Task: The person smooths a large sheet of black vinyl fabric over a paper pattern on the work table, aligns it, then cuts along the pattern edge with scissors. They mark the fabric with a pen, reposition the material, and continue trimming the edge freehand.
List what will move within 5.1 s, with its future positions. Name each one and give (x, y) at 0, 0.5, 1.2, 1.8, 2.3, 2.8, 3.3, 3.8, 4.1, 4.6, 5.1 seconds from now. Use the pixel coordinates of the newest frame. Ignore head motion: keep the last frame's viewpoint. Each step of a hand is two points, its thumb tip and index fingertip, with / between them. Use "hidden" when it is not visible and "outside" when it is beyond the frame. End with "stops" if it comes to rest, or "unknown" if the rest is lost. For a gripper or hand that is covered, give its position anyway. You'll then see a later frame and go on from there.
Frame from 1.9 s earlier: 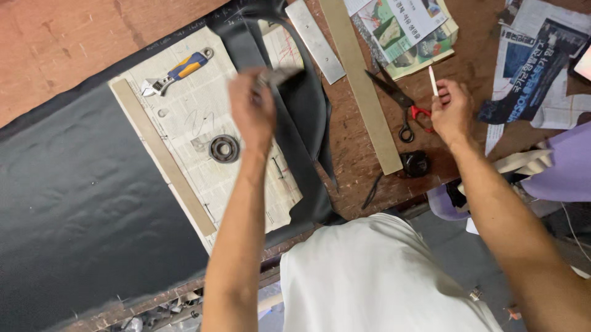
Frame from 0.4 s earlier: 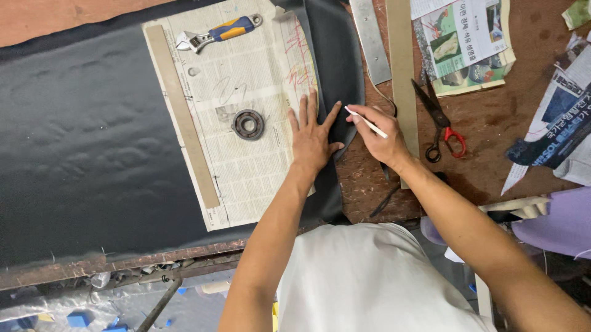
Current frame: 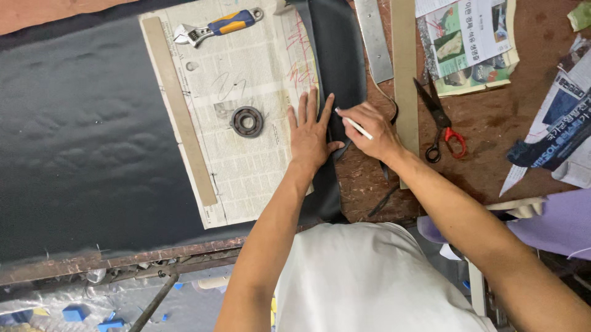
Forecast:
white marking pen: (355, 124) (359, 132) (358, 112) (362, 98) (362, 97) (380, 104) (367, 151) (395, 169) (389, 176) (397, 179) (395, 182)
thin black vinyl offcut strip: (392, 109) (392, 109) (392, 109) (392, 109) (392, 109) (392, 109) (392, 109) (392, 109) (392, 109) (385, 146) (377, 146)
left hand: (341, 149)/(331, 94) (341, 149)/(330, 93) (341, 148)/(331, 88) (342, 151)/(332, 88) (342, 151)/(331, 88) (342, 151)/(331, 88) (345, 153)/(332, 96) (354, 156)/(335, 107) (354, 158)/(335, 109) (322, 153)/(306, 117) (307, 142)/(310, 120)
right hand: (347, 120)/(341, 109) (351, 129)/(344, 119) (351, 108)/(348, 97) (350, 97)/(347, 88) (350, 97)/(347, 89) (366, 100)/(359, 88) (357, 154)/(356, 134) (379, 172)/(387, 153) (376, 178)/(383, 158) (379, 178)/(392, 163) (379, 180)/(388, 168)

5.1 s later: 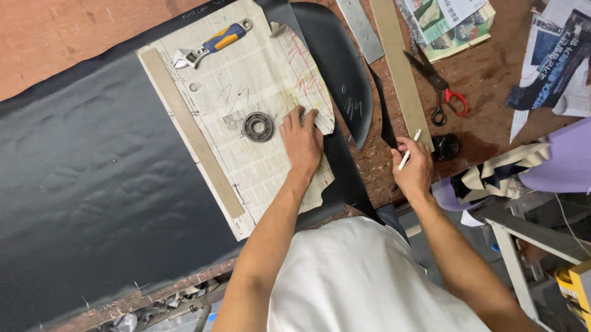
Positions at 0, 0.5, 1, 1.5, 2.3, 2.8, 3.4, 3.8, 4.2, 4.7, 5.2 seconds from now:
white marking pen: (409, 149) (406, 141) (468, 8) (369, 69) (371, 70) (371, 71) (371, 70) (366, 72) (367, 65) (375, 64) (375, 64)
thin black vinyl offcut strip: (385, 118) (383, 115) (429, 5) (346, 40) (356, 34) (352, 35) (349, 34) (345, 36) (341, 27) (348, 20) (346, 22)
left hand: (317, 131)/(316, 108) (319, 132)/(315, 113) (328, 130)/(319, 111) (357, 113)/(316, 104) (358, 111)/(320, 101) (359, 110)/(321, 100) (359, 111)/(320, 101) (359, 111)/(320, 100) (361, 111)/(322, 100) (363, 111)/(310, 94) (363, 112)/(314, 92)
right hand: (393, 151)/(399, 138) (390, 143)/(393, 129) (423, 23)/(429, 5) (348, 75)/(349, 67) (351, 76)/(353, 67) (350, 77)/(353, 68) (349, 75)/(352, 67) (344, 79)/(349, 71) (341, 69)/(351, 60) (350, 62)/(357, 54) (349, 64)/(355, 54)

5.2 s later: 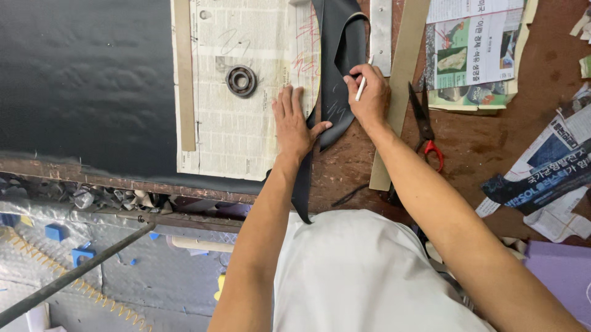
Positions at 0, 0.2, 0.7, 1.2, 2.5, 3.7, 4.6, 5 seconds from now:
white marking pen: (363, 80) (361, 80) (353, 78) (373, 83) (404, 168) outside outside (507, 126)
thin black vinyl offcut strip: (349, 23) (348, 26) (336, 34) (359, 48) (376, 90) stops
small curved paper pattern with red marks: (305, 50) (305, 50) (305, 50) (305, 50) (303, 54) outside hidden hidden
left hand: (338, 122)/(300, 78) (338, 121)/(318, 75) (336, 121)/(319, 77) (336, 121)/(320, 75) (304, 116)/(302, 99) (370, 128)/(371, 113) (349, 128)/(343, 103) (289, 173)/(275, 155)
right hand: (340, 67)/(349, 60) (332, 76)/(345, 65) (323, 81)/(339, 68) (358, 75)/(363, 62) (382, 163)/(383, 157) outside (573, 55)/(574, 33) (512, 123)/(503, 114)

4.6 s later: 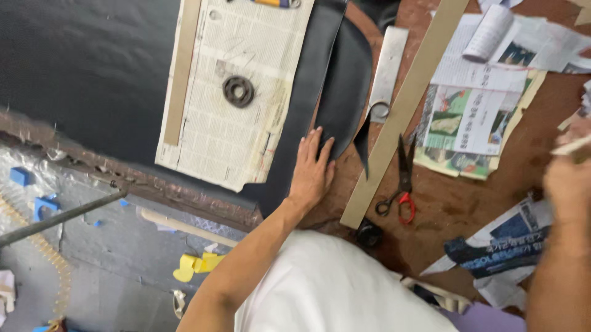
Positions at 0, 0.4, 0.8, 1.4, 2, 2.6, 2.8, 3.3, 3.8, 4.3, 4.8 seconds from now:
white marking pen: (573, 146) (474, 199) (450, 202) (420, 199) (420, 199) (420, 199) hidden hidden hidden hidden hidden
curved black vinyl piece: (345, 83) (345, 83) (345, 83) (345, 83) (339, 132) (349, 140) (389, 156) (429, 175) stops
adjustable wrench with blue and yellow handle: (268, 3) (268, 3) (268, 3) (268, 3) (268, 3) (268, 3) (268, 3) (268, 3) (268, 3) (268, 3) (286, 25)
left hand: (332, 162)/(331, 138) (266, 191)/(256, 171) (256, 205)/(251, 184) (239, 190)/(242, 172) (243, 187)/(259, 169) (237, 196)/(255, 171) (236, 196)/(255, 172) (240, 192)/(254, 170) (244, 184)/(254, 168) (244, 184)/(254, 167) (249, 186)/(250, 145)
right hand: (545, 152)/(551, 134) (481, 195)/(474, 185) (451, 188)/(450, 186) (357, 173)/(361, 168) (323, 154)/(343, 156) (348, 159)/(356, 152) (399, 179)/(408, 174) (438, 232)/(446, 227) (283, 145)/(284, 134) (270, 39)/(279, 12) unknown

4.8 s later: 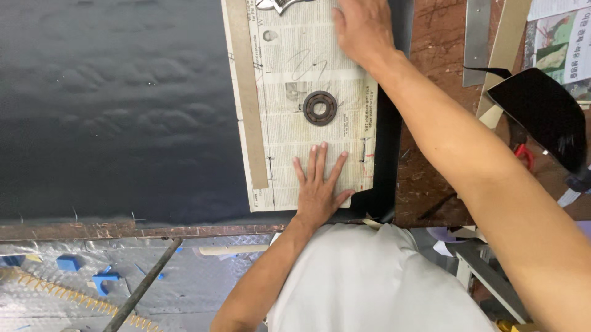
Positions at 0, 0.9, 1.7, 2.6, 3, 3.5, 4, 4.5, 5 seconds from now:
adjustable wrench with blue and yellow handle: (349, 14) (427, 51) (444, 113) (444, 113) (444, 113) (444, 113) (444, 113) hidden hidden
round metal ball bearing: (319, 108) (319, 108) (339, 115) (429, 148) stops
short tan straightedge: (247, 90) (247, 90) (247, 90) (247, 104) (234, 97) (315, 182) (299, 220) (305, 228) (306, 235)
left hand: (353, 193)/(344, 154) (354, 193)/(340, 148) (354, 196)/(340, 148) (274, 152)/(255, 133) (240, 146)/(233, 129) (239, 207)/(242, 196) (273, 231)/(267, 212) (262, 227)/(256, 215) (262, 227)/(255, 215)

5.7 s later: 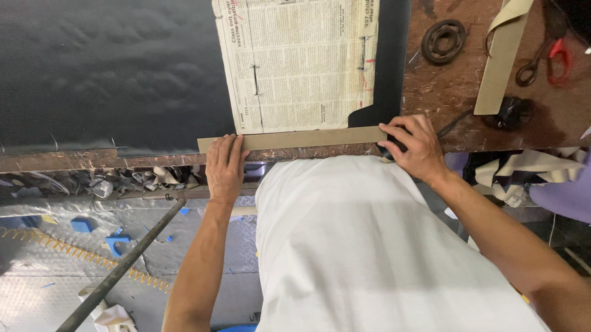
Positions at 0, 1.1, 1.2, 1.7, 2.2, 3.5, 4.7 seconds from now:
short tan straightedge: (293, 139) (308, 141) (308, 141) (308, 141) (308, 141) (308, 141) (277, 146)
left hand: (247, 150)/(240, 135) (309, 121)/(299, 89) (330, 121)/(323, 80) (342, 124)/(336, 76) (343, 125)/(338, 76) (346, 130)/(338, 71) (230, 151)/(222, 132)
right hand: (382, 145)/(382, 127) (383, 120)/(388, 111) (375, 125)/(379, 116) (381, 104)/(386, 94) (350, 114)/(352, 78) (345, 112)/(348, 85) (342, 119)/(341, 77)

